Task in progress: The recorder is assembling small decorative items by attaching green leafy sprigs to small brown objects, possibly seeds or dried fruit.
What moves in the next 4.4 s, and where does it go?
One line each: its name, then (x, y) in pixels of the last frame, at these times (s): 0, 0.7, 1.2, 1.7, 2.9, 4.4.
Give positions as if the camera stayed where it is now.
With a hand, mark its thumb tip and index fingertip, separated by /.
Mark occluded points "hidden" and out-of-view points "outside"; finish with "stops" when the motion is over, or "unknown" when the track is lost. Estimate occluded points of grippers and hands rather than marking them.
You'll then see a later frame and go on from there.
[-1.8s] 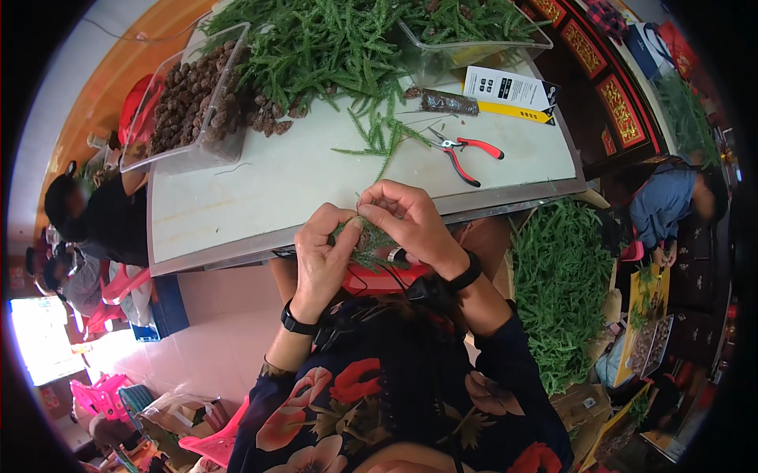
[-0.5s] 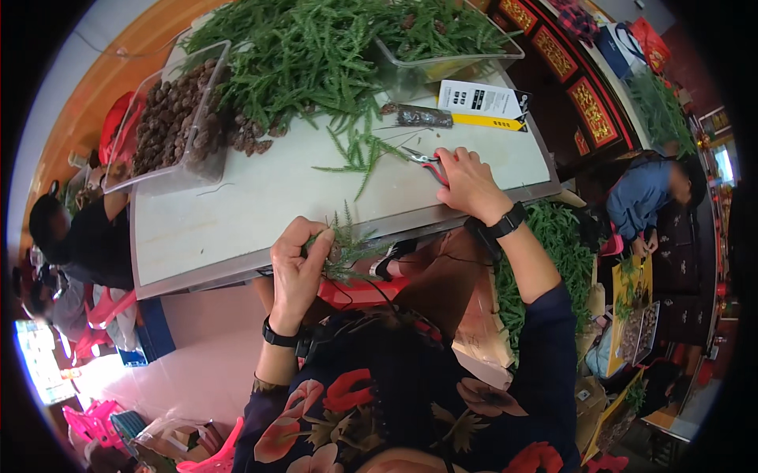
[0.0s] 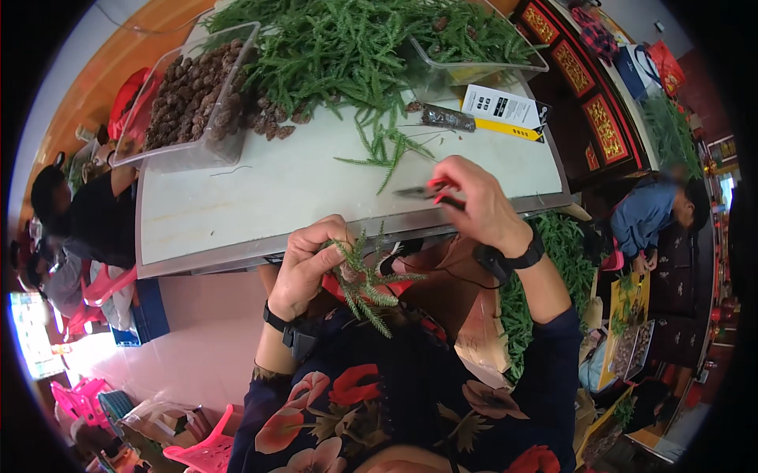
red-and-black needle-nose pliers: (436, 193) (419, 225) (410, 241) (416, 241) (418, 215) (423, 218)
small bunch of green sprigs with wire: (360, 278) (376, 305) (370, 310) (376, 313) (369, 230) (375, 270)
left hand: (348, 248)/(348, 254) (371, 266)/(371, 277) (368, 270)/(372, 280) (375, 275)/(375, 285) (368, 224)/(358, 217) (373, 238)/(381, 230)
right hand: (442, 202)/(441, 177) (422, 234)/(415, 211) (410, 246)/(401, 232) (416, 252)/(407, 235) (430, 223)/(424, 214) (424, 234)/(421, 215)

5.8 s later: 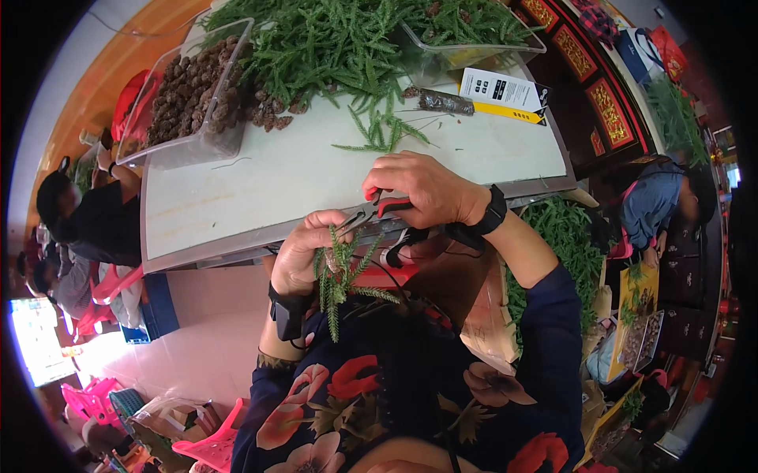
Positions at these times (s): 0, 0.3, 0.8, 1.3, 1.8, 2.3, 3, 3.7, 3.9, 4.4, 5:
red-and-black needle-nose pliers: (377, 207) (382, 197) (387, 195) (386, 205) (387, 202) (384, 190) (370, 194) (385, 191) (388, 191) (389, 186) (382, 182)
small bunch of green sprigs with wire: (340, 273) (339, 257) (339, 245) (347, 275) (348, 271) (339, 218) (329, 213) (345, 246) (345, 249) (355, 220) (338, 210)
left hand: (333, 231)/(339, 231) (337, 218)/(343, 212) (339, 211)/(343, 208) (345, 236)/(352, 229) (346, 235)/(356, 230) (339, 206)/(336, 198) (319, 196)/(317, 192) (345, 212)/(350, 200) (350, 214)/(355, 202) (352, 207)/(350, 203) (338, 195)/(337, 192)
right hand: (384, 212)/(374, 195) (391, 211)/(391, 193) (392, 205)/(396, 184) (392, 212)/(385, 189) (395, 206)/(391, 189) (386, 202)/(395, 192) (376, 204)/(387, 188) (393, 202)/(393, 179) (395, 203)/(393, 179) (395, 196)/(407, 186) (384, 191)/(400, 184)

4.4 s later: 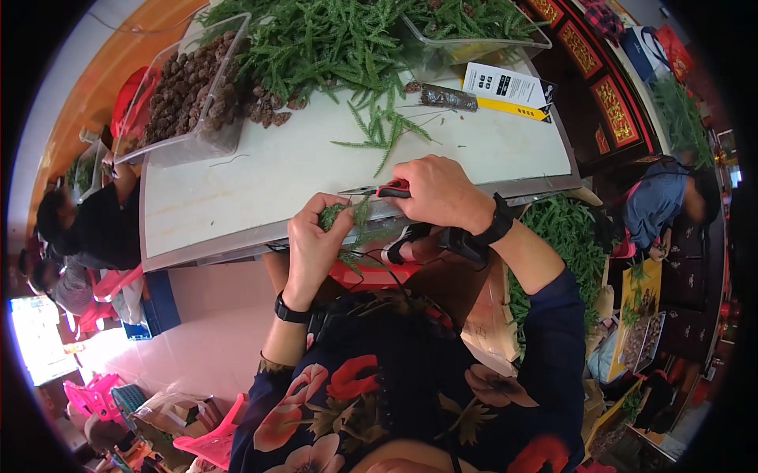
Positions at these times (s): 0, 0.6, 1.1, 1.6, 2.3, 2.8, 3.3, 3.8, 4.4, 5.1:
red-and-black needle-nose pliers: (385, 190) (378, 186) (379, 190) (384, 197) (391, 190) (372, 169) (360, 177) (372, 182) (379, 189) (374, 187)
small bunch of green sprigs with wire: (349, 226) (331, 216) (334, 213) (339, 220) (352, 222) (353, 201) (319, 192) (329, 198) (342, 206) (335, 205)
left hand: (346, 213)/(344, 208) (330, 200)/(330, 197) (330, 193)/(331, 187) (335, 201)/(337, 193) (345, 201)/(348, 190) (340, 188)/(342, 175) (321, 185)/(313, 168) unknown
right hand: (392, 201)/(405, 190) (379, 196)/(397, 188) (381, 202)/(397, 193) (383, 210)/(401, 202) (401, 201)/(413, 192) (402, 162)/(400, 157) (369, 191)/(378, 176) (380, 199)/(387, 184) (390, 208)/(400, 198) (383, 205)/(390, 187)

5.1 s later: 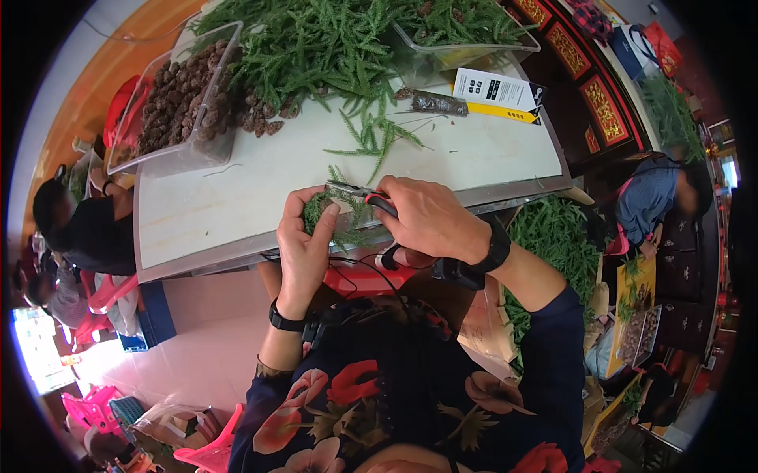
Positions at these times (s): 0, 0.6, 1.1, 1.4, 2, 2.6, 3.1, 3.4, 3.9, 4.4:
red-and-black needle-nose pliers: (372, 196) (367, 203) (363, 209) (369, 209) (371, 202) (373, 198) (377, 200) (376, 204) stops
small bunch of green sprigs with wire: (335, 215) (329, 219) (330, 218) (331, 221) (341, 225) (347, 224) (343, 227) (339, 222) (337, 218) (337, 257)
left hand: (335, 207)/(327, 193) (332, 213)/(317, 198) (336, 212)/(315, 202) (339, 214)/(319, 202) (342, 216)/(332, 203) (346, 213)/(341, 200) (337, 210)/(334, 196) (340, 209)/(330, 198) (342, 207)/(323, 201) (342, 226)/(343, 220)
right hand: (382, 214)/(387, 196) (372, 220)/(385, 206) (366, 225)/(384, 216) (373, 224)/(389, 211) (382, 221)/(387, 198) (388, 217)/(391, 197) (387, 217)/(392, 195) (387, 222)/(396, 204) (389, 221)/(397, 207) (389, 217)/(380, 197)

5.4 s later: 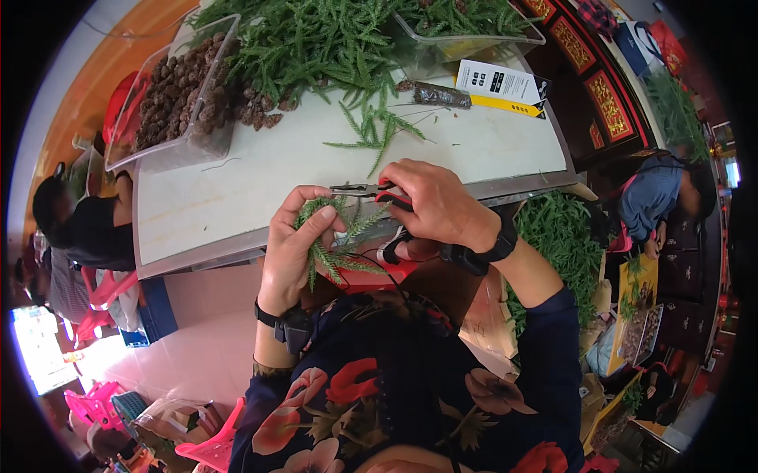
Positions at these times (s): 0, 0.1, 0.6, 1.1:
red-and-black needle-nose pliers: (379, 193) (381, 194) (381, 202) (385, 210)
small bunch of green sprigs with wire: (333, 238) (335, 234) (339, 230) (336, 259)
left hand: (330, 208)/(331, 197) (335, 208)/(333, 195) (340, 210)/(333, 198) (342, 222)/(352, 214)
right hand: (387, 206)/(389, 185) (389, 209)/(395, 188) (393, 219)/(397, 201) (392, 224)/(393, 201)

